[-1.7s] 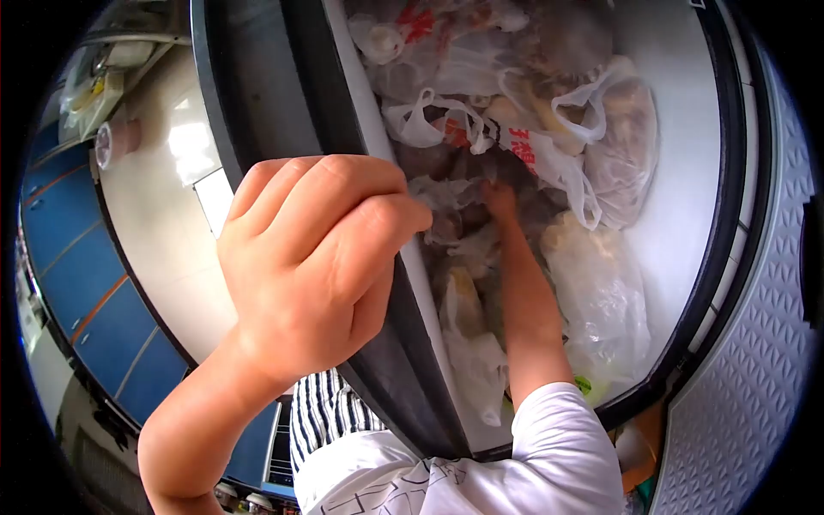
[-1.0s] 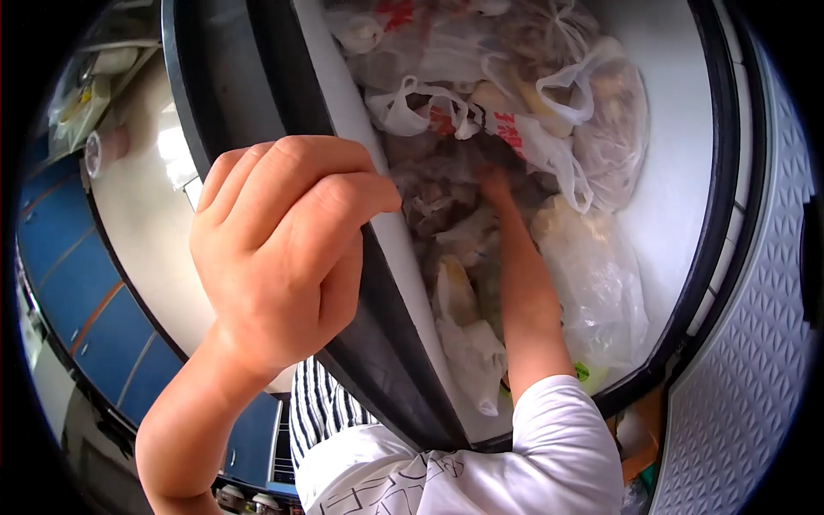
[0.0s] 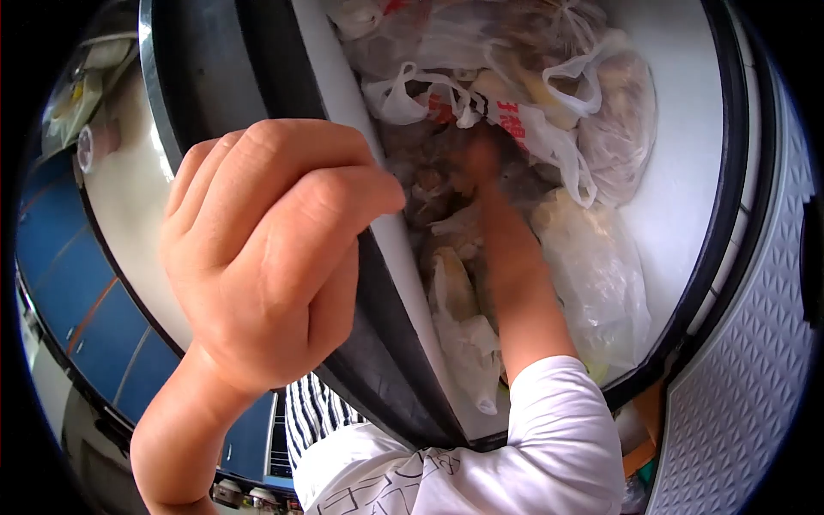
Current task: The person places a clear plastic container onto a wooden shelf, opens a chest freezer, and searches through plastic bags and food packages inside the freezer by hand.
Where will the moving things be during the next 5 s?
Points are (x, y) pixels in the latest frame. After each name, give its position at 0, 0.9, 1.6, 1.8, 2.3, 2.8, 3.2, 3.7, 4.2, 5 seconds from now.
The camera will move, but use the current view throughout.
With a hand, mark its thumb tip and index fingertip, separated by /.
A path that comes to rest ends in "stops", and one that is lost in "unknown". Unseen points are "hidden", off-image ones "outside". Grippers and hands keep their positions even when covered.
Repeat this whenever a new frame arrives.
left hand: (302, 201)/(365, 194) (343, 209)/(376, 204) (326, 204)/(365, 208) (326, 207)/(368, 210) (331, 207)/(368, 209) (332, 209)/(367, 212) (321, 201)/(364, 202) (318, 202)/(364, 199) (310, 203)/(366, 198) (306, 201)/(362, 202)
right hand: (454, 146)/(462, 134) (474, 143)/(476, 140) (417, 70)/(416, 65) (413, 106)/(422, 108) (420, 128)/(416, 137) (441, 99)/(432, 100) (416, 186)/(408, 167) (426, 202)/(414, 186) (437, 192)/(431, 177) (455, 184)/(459, 176)

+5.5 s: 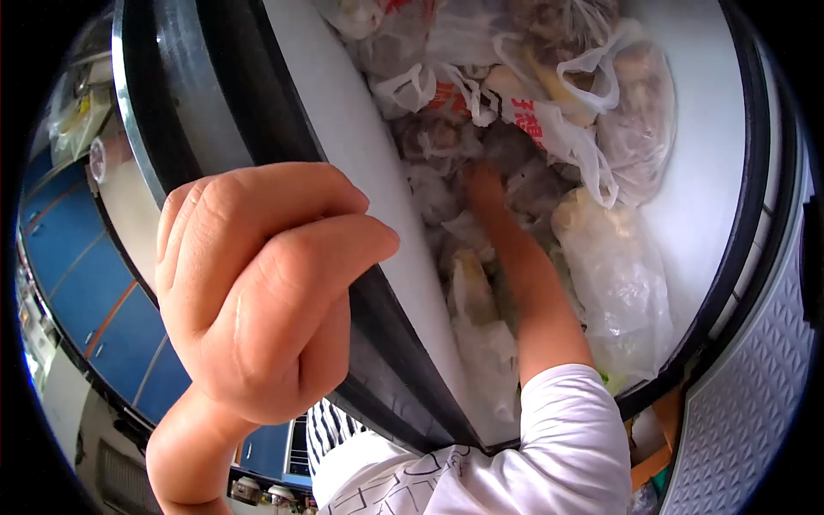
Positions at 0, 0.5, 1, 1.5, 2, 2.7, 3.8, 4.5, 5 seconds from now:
translucent plastic bag with a pale meat chunk: (435, 193) (435, 193) (466, 213) (515, 277) (540, 296) (440, 193) stops
thin clear plastic bag: hidden hidden hidden hidden hidden hidden hidden (458, 155) (473, 170)
left hand: (295, 235)/(352, 237) (300, 237)/(353, 238) (294, 242)/(354, 235) (296, 239)/(348, 235) (292, 240)/(351, 236) (285, 241)/(348, 237) (313, 253)/(356, 251) (296, 239)/(343, 241) (291, 243)/(347, 239)
right hand: (471, 181)/(474, 171) (464, 187)/(473, 166) (487, 186)/(476, 162) (548, 162)/(508, 143) (520, 184)/(519, 161) (450, 198)/(451, 185) (486, 155)/(494, 141) (422, 178)/(426, 163) (481, 182)/(477, 176)

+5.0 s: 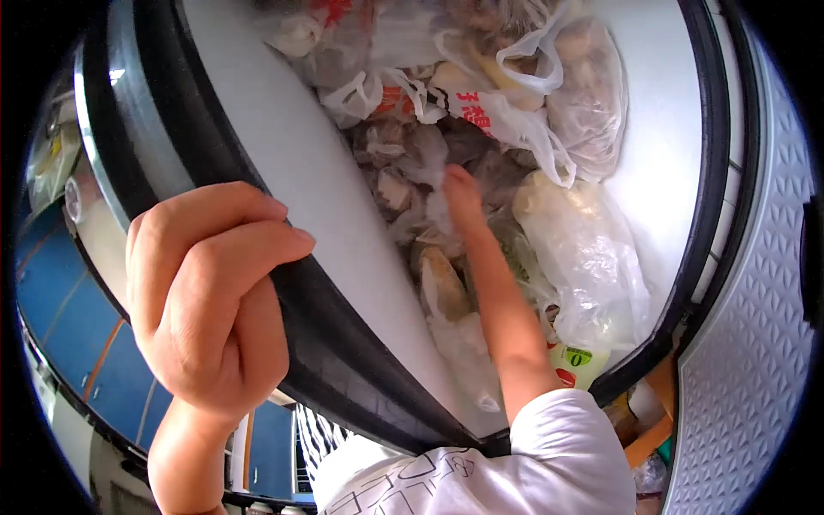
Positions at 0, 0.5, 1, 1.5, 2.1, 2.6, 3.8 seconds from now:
thin clear plastic bag: (429, 167) (461, 237) (634, 461) (596, 450) (515, 436) (546, 499) (416, 211)
left hand: (233, 252)/(277, 243) (235, 252)/(270, 237) (439, 450)/(475, 396) (581, 453)/(585, 406) (405, 439)/(409, 390) (440, 514)/(464, 507) (459, 357)/(469, 332)
right hand: (438, 178)/(433, 173) (525, 262)/(507, 227) (720, 459)/(723, 431) (718, 420)/(721, 374) (615, 408)/(601, 402) (648, 462)/(638, 457) (476, 279)/(474, 252)

